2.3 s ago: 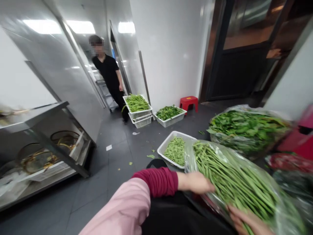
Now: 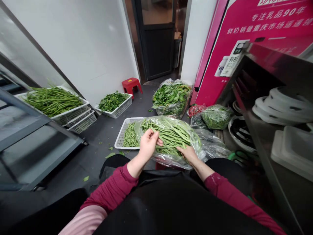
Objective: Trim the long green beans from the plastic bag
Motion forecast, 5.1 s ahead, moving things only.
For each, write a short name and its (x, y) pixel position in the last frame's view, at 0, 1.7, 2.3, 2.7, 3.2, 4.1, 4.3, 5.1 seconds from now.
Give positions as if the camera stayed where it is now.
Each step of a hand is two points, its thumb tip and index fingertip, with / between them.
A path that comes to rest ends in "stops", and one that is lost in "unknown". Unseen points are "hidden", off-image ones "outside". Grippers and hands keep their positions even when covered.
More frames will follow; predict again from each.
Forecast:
handful of green bean pieces: (186, 155) (178, 164) (188, 160) (182, 159) (182, 155) (181, 162) (183, 161) (183, 167)
left hand: (160, 134)/(158, 137) (172, 153)/(172, 159) (166, 146)/(166, 147) (167, 135)/(171, 128) (178, 161)/(177, 164) (171, 138)/(168, 138) (165, 135)/(164, 138) (166, 152)/(165, 153)
right hand: (177, 147)/(181, 148) (175, 154)/(173, 157) (184, 148)/(185, 150) (176, 150)/(175, 149) (178, 146)/(178, 146) (177, 152)/(174, 153) (177, 150)/(177, 152) (174, 157)/(176, 158)

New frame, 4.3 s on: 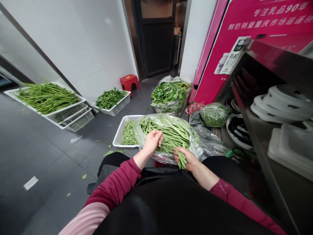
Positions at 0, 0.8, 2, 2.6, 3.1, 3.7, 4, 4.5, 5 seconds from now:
handful of green bean pieces: hidden hidden hidden hidden (163, 139) (158, 140) (162, 143) (166, 148) (175, 153)
left hand: (164, 133)/(163, 136) (165, 151)/(164, 151) (155, 148)/(155, 149) (165, 157)/(166, 157) (167, 139)/(166, 142) (160, 136)/(158, 140) (164, 140)/(164, 144) (157, 132)/(157, 134) (169, 145)/(166, 149)
right hand: (176, 148)/(176, 150) (173, 155)/(175, 156) unknown

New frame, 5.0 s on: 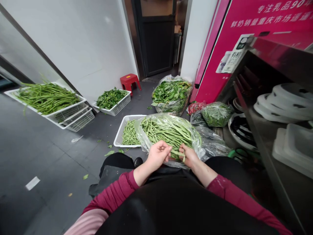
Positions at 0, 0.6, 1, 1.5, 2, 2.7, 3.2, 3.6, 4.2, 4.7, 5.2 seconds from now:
handful of green bean pieces: (177, 153) (181, 150) (184, 149) (182, 153) (185, 160) (180, 159) (183, 164) (184, 161) (189, 163) (180, 140) (181, 146)
left hand: (171, 146)/(168, 149) (162, 147)/(163, 146) (176, 155)/(177, 161) (175, 160)/(172, 163) (165, 134)/(165, 138) (177, 150)/(176, 150) (172, 147)/(170, 152) (165, 146)/(166, 141) (172, 143)/(173, 142) (181, 128)/(180, 128) (173, 127)/(174, 132)
right hand: (179, 143)/(180, 148) (181, 149)/(183, 148) (175, 144)/(179, 147) (175, 148)/(180, 151) (178, 153)/(178, 156) (175, 145)/(173, 153) (174, 149)/(173, 155) (179, 146)/(181, 150) (182, 150)/(182, 151) (172, 136)/(174, 135) (173, 135)/(174, 139)

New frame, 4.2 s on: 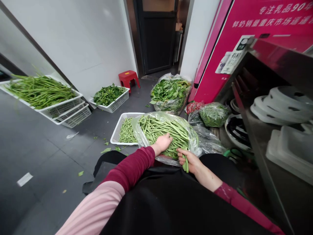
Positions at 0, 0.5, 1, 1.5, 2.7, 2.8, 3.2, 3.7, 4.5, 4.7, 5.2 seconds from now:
handful of green bean pieces: (185, 163) (178, 139) (178, 146) (186, 145) (181, 153) (180, 152) (175, 155) (179, 161) (176, 163) stops
long green bean: hidden hidden (168, 150) (152, 159) (155, 142) (155, 138) (160, 148) (162, 141) (153, 130) (153, 132) (152, 134)
left hand: (169, 142)/(170, 141) (178, 127)/(178, 127) (171, 126)/(171, 131) (168, 149)/(168, 154) (165, 127)/(162, 130) (167, 132)/(163, 134) (175, 143)/(170, 144) (169, 143)/(166, 146) (150, 111)/(152, 118) (149, 112)/(152, 120) (148, 114)/(150, 121)
right hand: (179, 150)/(179, 150) (169, 136)/(172, 135) (171, 134)/(172, 138) (183, 130)/(182, 133) (174, 138)/(174, 144) (177, 135)/(177, 142) (172, 140)/(171, 146) (169, 144)/(170, 151) (166, 154)/(165, 155) (168, 152)/(166, 153) (168, 153)/(166, 155)

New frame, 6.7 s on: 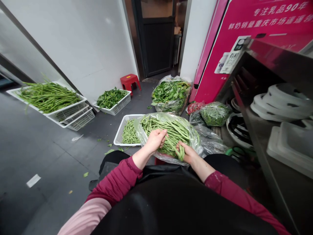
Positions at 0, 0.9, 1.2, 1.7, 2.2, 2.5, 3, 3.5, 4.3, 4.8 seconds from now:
handful of green bean pieces: (180, 153) (178, 159) (179, 162) (189, 161) (184, 158) (182, 160) (191, 154) (183, 157) (183, 161) (189, 153)
long green bean: hidden hidden hidden (173, 129) (155, 129) (155, 131) (155, 132) (166, 136) (170, 141) hidden
left hand: (167, 130)/(167, 136) (175, 145)/(172, 148) (169, 150)/(169, 149) (179, 127)/(178, 132) (160, 132)/(160, 133) (161, 133)/(160, 134) (161, 135)/(163, 132) (170, 138)/(170, 134) (171, 133)/(170, 139) (171, 141)/(169, 145)
right hand: (177, 139)/(179, 145) (173, 147)/(172, 151) (171, 151)/(173, 153) (185, 148)/(186, 149) (181, 145)/(181, 145) (176, 148)/(177, 149) (184, 142)/(186, 144) (175, 147)/(175, 150) (174, 149)/(174, 151) (186, 140)/(188, 144)

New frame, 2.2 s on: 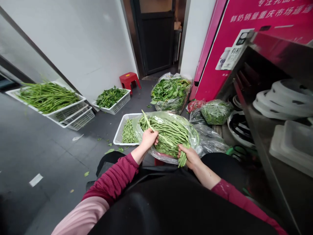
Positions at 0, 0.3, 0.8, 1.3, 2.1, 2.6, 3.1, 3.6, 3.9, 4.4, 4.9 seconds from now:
handful of green bean pieces: (182, 159) (180, 161) (189, 155) (181, 158) (181, 162) (187, 154) (179, 161) (154, 134) (128, 110) hidden hidden
long green bean: (153, 129) (152, 131) (153, 132) (164, 137) (168, 141) hidden hidden hidden hidden hidden hidden
left hand: (158, 133)/(157, 133) (159, 134)/(157, 135) (159, 135)/(160, 133) (168, 138)/(168, 134) (169, 134)/(168, 139) (168, 142)/(167, 146) (169, 146)/(168, 149) (160, 150)/(161, 149) (161, 154)/(161, 156) (162, 150)/(164, 153) (166, 145)/(167, 145)
right hand: (179, 146)/(179, 146) (174, 149)/(175, 149) (182, 142)/(184, 145) (173, 147)/(173, 150) (171, 149)/(172, 152) (184, 140)/(186, 145) (170, 149)/(171, 152) (149, 124)/(149, 124) (126, 100)/(130, 102) (172, 135)/(171, 126) (173, 132)/(171, 127)

